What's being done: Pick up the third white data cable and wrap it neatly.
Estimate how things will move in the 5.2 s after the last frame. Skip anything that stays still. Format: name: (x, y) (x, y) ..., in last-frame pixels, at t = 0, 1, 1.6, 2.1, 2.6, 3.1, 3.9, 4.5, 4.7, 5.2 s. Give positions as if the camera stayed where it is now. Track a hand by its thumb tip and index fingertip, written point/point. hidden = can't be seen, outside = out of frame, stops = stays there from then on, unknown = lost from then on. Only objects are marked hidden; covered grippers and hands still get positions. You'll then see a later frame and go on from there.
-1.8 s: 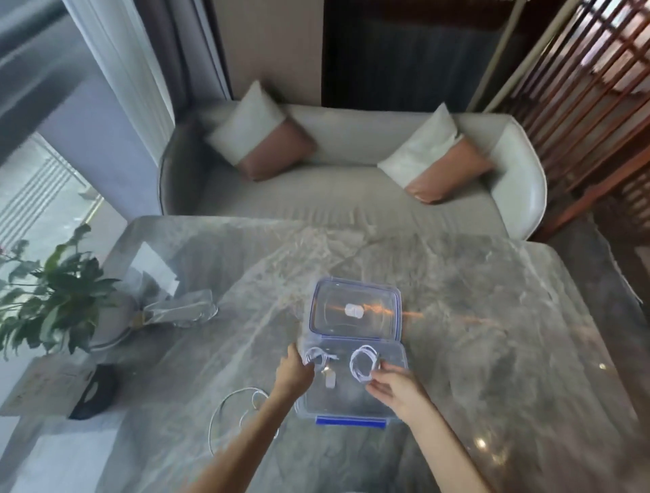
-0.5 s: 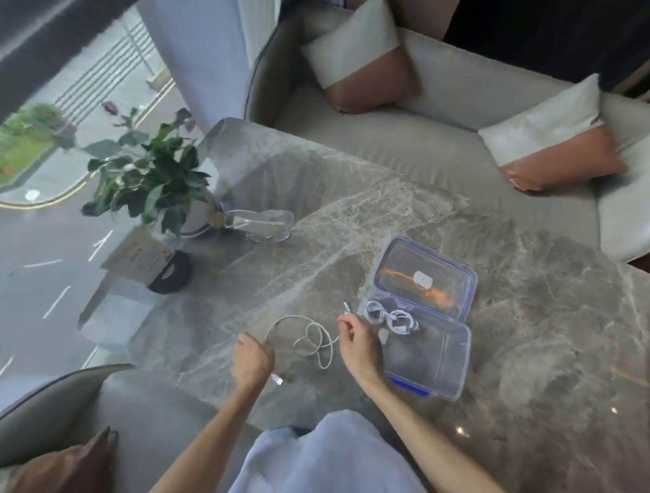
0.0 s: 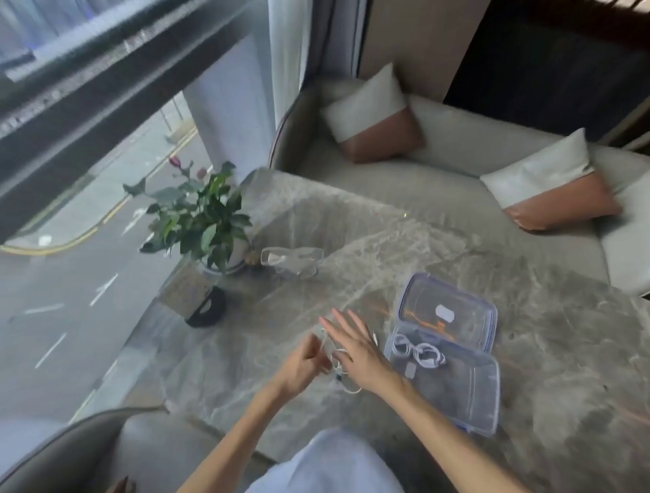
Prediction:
white data cable: (341, 368) (577, 178) outside (590, 127) (575, 152) outside outside (572, 208) (597, 194) outside
left hand: (326, 352)/(321, 356) outside outside outside (484, 8)/outside outside outside (649, 152)/(578, 236) outside outside
right hand: (340, 348)/(322, 318) (569, 216)/(559, 212) outside (571, 205)/(573, 212) outside outside outside (625, 184)/(619, 202) outside/(619, 137) outside

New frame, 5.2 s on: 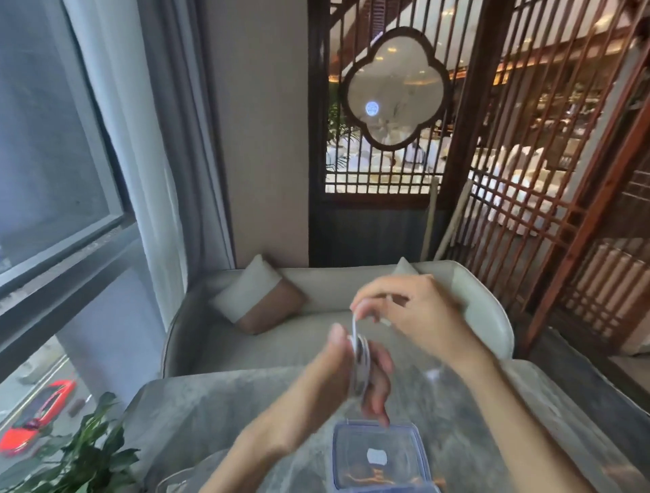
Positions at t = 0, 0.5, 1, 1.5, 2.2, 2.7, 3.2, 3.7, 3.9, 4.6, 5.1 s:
white data cable: (360, 361) (421, 380) (477, 427) (488, 435) (497, 411) (501, 408) (486, 402) (497, 400) (501, 399) (498, 411) (473, 422)
left hand: (362, 322)/(391, 382) (423, 352)/(442, 395) (508, 422)/(520, 438) (494, 437)/(515, 456) (522, 412)/(538, 440) (538, 395)/(519, 442) (478, 354)/(499, 430) (476, 352)/(498, 428) (468, 353)/(499, 425) (475, 363)/(503, 436) (423, 351)/(459, 397)
right hand: (352, 300)/(355, 309) (435, 366)/(437, 371) (469, 398)/(450, 418) (501, 431)/(475, 435) (498, 413)/(484, 410) (498, 412)/(487, 414) (493, 408)/(491, 405) (495, 405)/(484, 390) (493, 400)/(481, 380) (497, 408)/(484, 392) (475, 431)/(477, 415)

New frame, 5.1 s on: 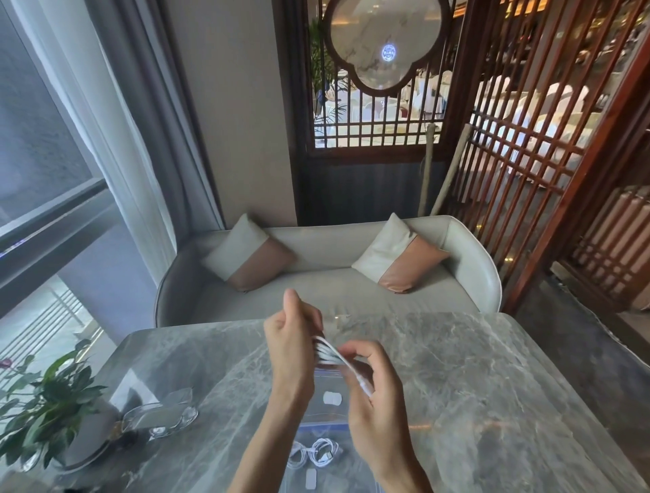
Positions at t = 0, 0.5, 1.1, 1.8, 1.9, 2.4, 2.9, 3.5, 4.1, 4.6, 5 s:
white data cable: (336, 359) (345, 340) (347, 341) (342, 352) (344, 350) (347, 358) (345, 354) (345, 345) (331, 340) (338, 339) (323, 352)
left hand: (301, 292)/(322, 335) (335, 323)/(350, 332) (333, 337)/(322, 328) (292, 321)/(292, 328) (304, 327)/(302, 343) (346, 358)/(330, 353) (341, 356)/(345, 340) (331, 331)/(339, 311) (315, 326)/(329, 316) (317, 331)/(317, 335) (337, 358)/(314, 337)
right hand: (346, 368)/(336, 352) (356, 322)/(338, 317) (358, 319)/(343, 314) (344, 325)/(331, 332) (351, 324)/(337, 327) (354, 338)/(335, 338) (352, 333)/(336, 332) (356, 320)/(338, 294) (332, 327)/(323, 320) (351, 315)/(336, 310) (330, 327)/(317, 330)

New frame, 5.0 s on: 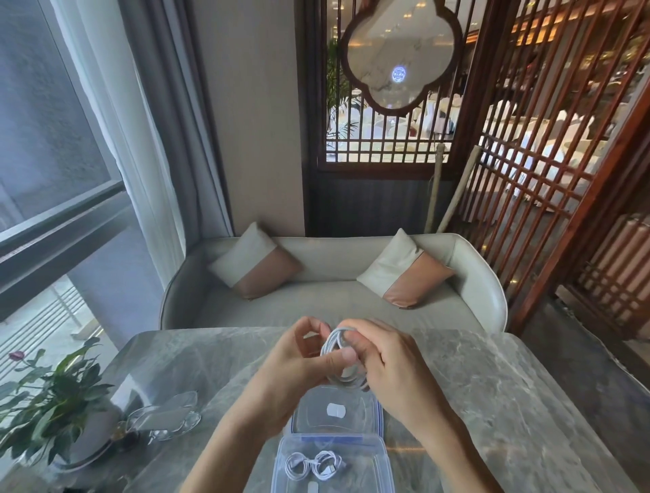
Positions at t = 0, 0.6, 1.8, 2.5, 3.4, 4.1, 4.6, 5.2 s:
white data cable: (343, 356) (357, 373) (362, 370) (348, 372) (348, 367) (349, 370) (349, 365) (343, 369)
left hand: (359, 362)/(335, 341) (357, 370)/(347, 361) (339, 356)/(349, 368) (337, 342)/(332, 369) (336, 344)/(341, 346) (333, 332)/(354, 350) (333, 336)/(348, 343) (323, 349)/(339, 347)
right hand: (351, 332)/(338, 335) (360, 342)/(348, 348) (368, 345)/(347, 340) (340, 342)/(335, 346) (385, 352)/(376, 346) (359, 351)/(342, 346) (356, 340)/(333, 338) (345, 376)/(332, 344)

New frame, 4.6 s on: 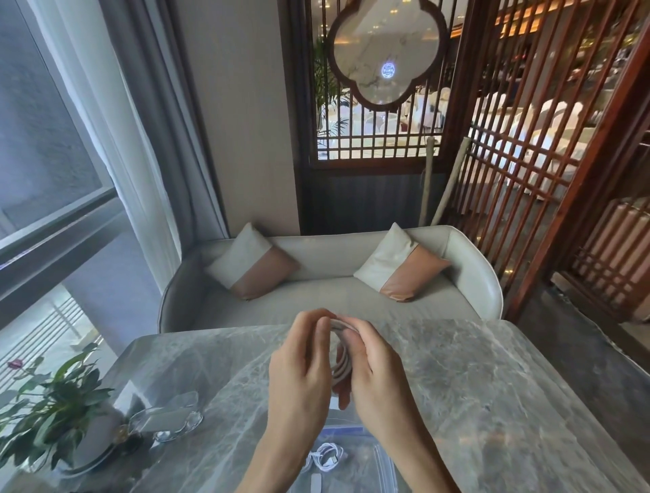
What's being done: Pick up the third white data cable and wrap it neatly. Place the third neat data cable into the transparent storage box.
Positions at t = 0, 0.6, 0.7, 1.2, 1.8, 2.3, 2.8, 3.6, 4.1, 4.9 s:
white data cable: (339, 351) (334, 355) (337, 353) (340, 352) (337, 354) (323, 351) (322, 345) (345, 361) (357, 366) (330, 354)
left hand: (323, 323)/(337, 329) (314, 336)/(329, 334) (320, 335)/(335, 338) (324, 332)/(333, 344) (321, 318)/(337, 339) (308, 313)/(320, 332) (302, 309)/(312, 331) (328, 335)/(346, 343) (342, 335)/(353, 352) (310, 336)/(315, 337)
right hand: (346, 327)/(323, 325) (336, 360)/(322, 331) (330, 357)/(326, 327) (336, 333)/(346, 322) (343, 344)/(323, 359) (336, 359)/(336, 373) (350, 376)/(336, 372) (339, 370)/(354, 364) (348, 364)/(344, 356) (348, 358)/(344, 356)

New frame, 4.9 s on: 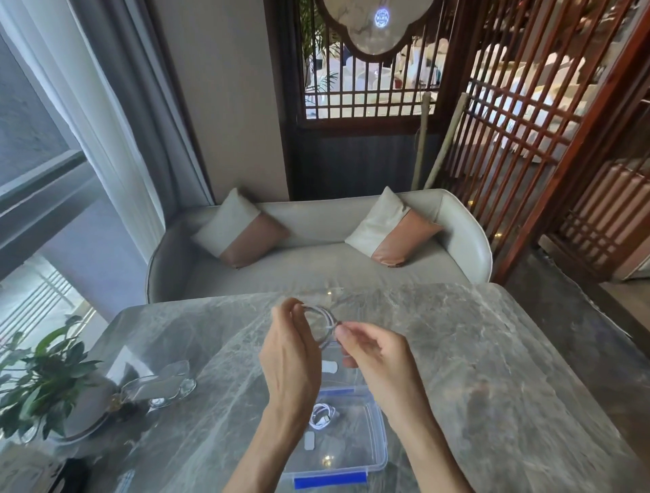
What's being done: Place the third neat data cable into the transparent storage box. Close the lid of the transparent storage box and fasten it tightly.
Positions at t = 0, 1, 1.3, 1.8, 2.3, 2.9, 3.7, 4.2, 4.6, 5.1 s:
white data cable: (319, 325) (353, 413) (349, 410) (349, 408) (349, 410) (353, 410) (353, 410) (353, 410) (353, 410) (349, 400)
clear lid with blue rim: (331, 367) (331, 367) (331, 367) (331, 367) (331, 367) (330, 370) (325, 329) (328, 411) (332, 432) (333, 429)
left hand: (297, 309)/(302, 309) (292, 424)/(280, 399) (271, 441)/(270, 404) (274, 432)/(270, 401) (278, 423)/(274, 399) (289, 365)/(282, 362) (267, 304)/(275, 319) (277, 405)/(276, 387) (278, 430)/(278, 419) (280, 433)/(277, 384)
right hand: (338, 330)/(334, 327) (352, 419)/(353, 422) (348, 416)/(350, 415) (349, 416)/(354, 418) (358, 430)/(359, 421) (374, 361)/(379, 358) (363, 322)/(361, 315) (371, 405)/(372, 397) (377, 421)/(384, 408) (373, 403)/(387, 392)

